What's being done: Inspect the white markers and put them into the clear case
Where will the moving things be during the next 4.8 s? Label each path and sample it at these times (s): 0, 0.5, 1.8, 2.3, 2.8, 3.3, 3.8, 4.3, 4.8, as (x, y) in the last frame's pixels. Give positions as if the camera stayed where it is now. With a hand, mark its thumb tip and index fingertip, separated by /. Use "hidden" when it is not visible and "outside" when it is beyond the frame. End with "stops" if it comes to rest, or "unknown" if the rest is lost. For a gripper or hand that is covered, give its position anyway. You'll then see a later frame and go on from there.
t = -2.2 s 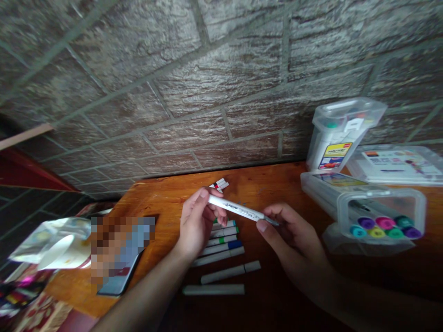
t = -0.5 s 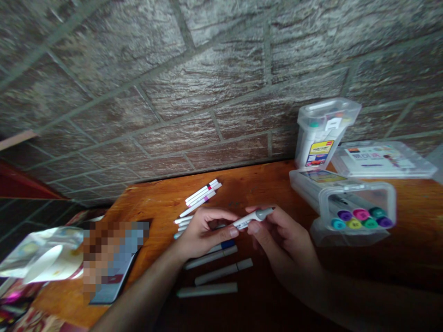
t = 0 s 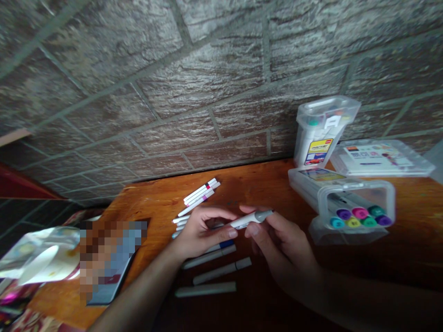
left hand: (236, 234)/(241, 224) (237, 233)/(240, 220) (237, 229)/(239, 215) stops
right hand: (249, 223)/(238, 214) (249, 225)/(239, 218) (248, 228)/(237, 217) (249, 229)/(236, 217) (247, 238)/(234, 217) (246, 241)/(233, 218) (246, 241)/(234, 219) (248, 235)/(234, 217) (261, 225)/(240, 215)

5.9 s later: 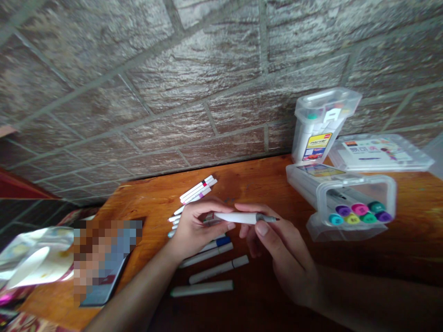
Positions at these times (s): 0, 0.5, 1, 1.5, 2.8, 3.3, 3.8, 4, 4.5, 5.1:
right hand: (258, 223)/(238, 212) (262, 221)/(239, 211) (259, 221)/(238, 212) (260, 218)/(237, 212) (253, 227)/(233, 216) (249, 229)/(232, 216) (258, 225)/(234, 215) (257, 227)/(234, 216) (250, 228)/(231, 217) (249, 228)/(232, 216)

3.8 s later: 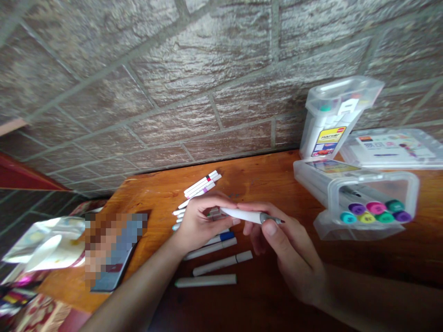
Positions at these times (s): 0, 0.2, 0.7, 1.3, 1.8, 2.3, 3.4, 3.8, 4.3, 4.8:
right hand: (264, 222)/(239, 210) (263, 223)/(239, 212) (256, 224)/(237, 212) (255, 224)/(237, 212) (255, 224)/(237, 212) (254, 225)/(236, 211) (252, 229)/(237, 216) (263, 232)/(238, 215) (261, 231)/(238, 215) (258, 229)/(238, 216)

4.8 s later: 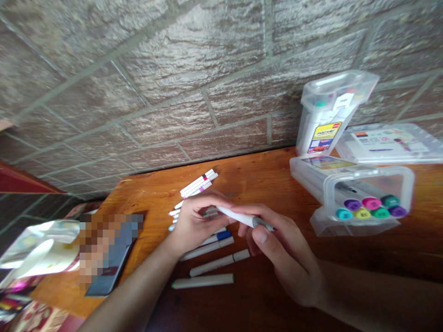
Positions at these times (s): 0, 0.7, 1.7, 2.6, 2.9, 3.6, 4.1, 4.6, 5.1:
white marker with grey tip: (244, 219) (245, 220) (245, 220) (244, 220) (245, 220) (244, 221) (247, 222) (232, 229) (247, 224)
left hand: (233, 220)/(234, 208) (235, 221)/(234, 209) (234, 221)/(234, 210) (233, 220)/(234, 210) (232, 220)/(234, 210) (234, 220)/(234, 211) (237, 222)/(238, 213) (242, 241)/(248, 239) (250, 249)/(264, 244)
right hand: (253, 228)/(233, 215) (256, 231)/(233, 213) (251, 230)/(232, 216) (255, 234)/(232, 215) (256, 234)/(233, 214) (249, 238)/(231, 216) (242, 234)/(229, 217) (231, 240)/(220, 224) (242, 237)/(238, 230)

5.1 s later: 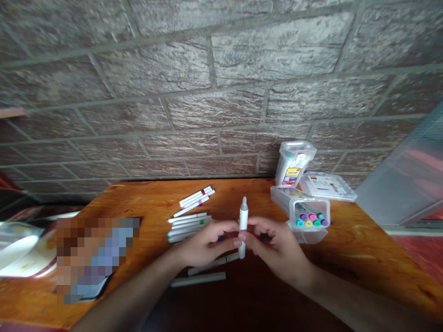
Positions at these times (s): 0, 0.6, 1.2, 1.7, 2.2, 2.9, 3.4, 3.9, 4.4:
white marker with grey tip: (243, 226) (249, 233) (257, 224) (263, 219) (265, 222) (322, 229) (382, 236) (349, 224) (336, 219)
left hand: (245, 242)/(253, 242) (246, 249)/(247, 256) (238, 241)/(242, 228) (232, 237)/(236, 223) (234, 225)/(238, 219) (225, 213)/(231, 211) (246, 222)/(249, 216) (273, 216)/(275, 207) (294, 223)/(296, 194)
right hand: (241, 233)/(236, 231) (248, 238)/(247, 240) (263, 225)/(267, 237) (275, 219)/(274, 235) (271, 225)/(272, 215) unknown

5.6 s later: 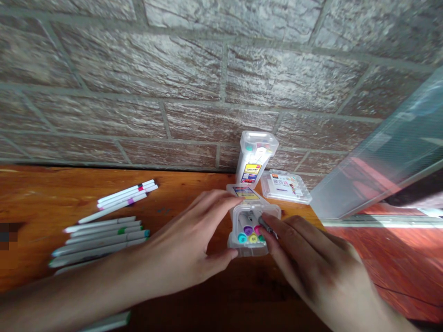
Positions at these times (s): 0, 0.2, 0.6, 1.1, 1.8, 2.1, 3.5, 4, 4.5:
white marker with grey tip: (265, 225) (265, 225) (264, 225) (259, 219) (256, 213) (256, 213) hidden hidden hidden
clear marker case with open hinged lid: (252, 219) (252, 219) (252, 219) (252, 219) (252, 219) (252, 219) (251, 216) (243, 208) (242, 206)
left hand: (232, 246)/(249, 203) (232, 246)/(248, 203) (232, 245)/(248, 202) (231, 245)/(250, 203) (224, 255)/(221, 208) (225, 219)/(241, 182) (225, 222)/(251, 197) (218, 223)/(231, 193) (216, 220)/(226, 187)
right hand: (275, 235)/(264, 222) (275, 236)/(264, 220) (270, 234)/(264, 219) (277, 240)/(270, 225) (289, 215)/(276, 225) (281, 247)/(263, 234) (293, 254)/(276, 252) (316, 220)/(286, 238) (314, 207)/(277, 198)

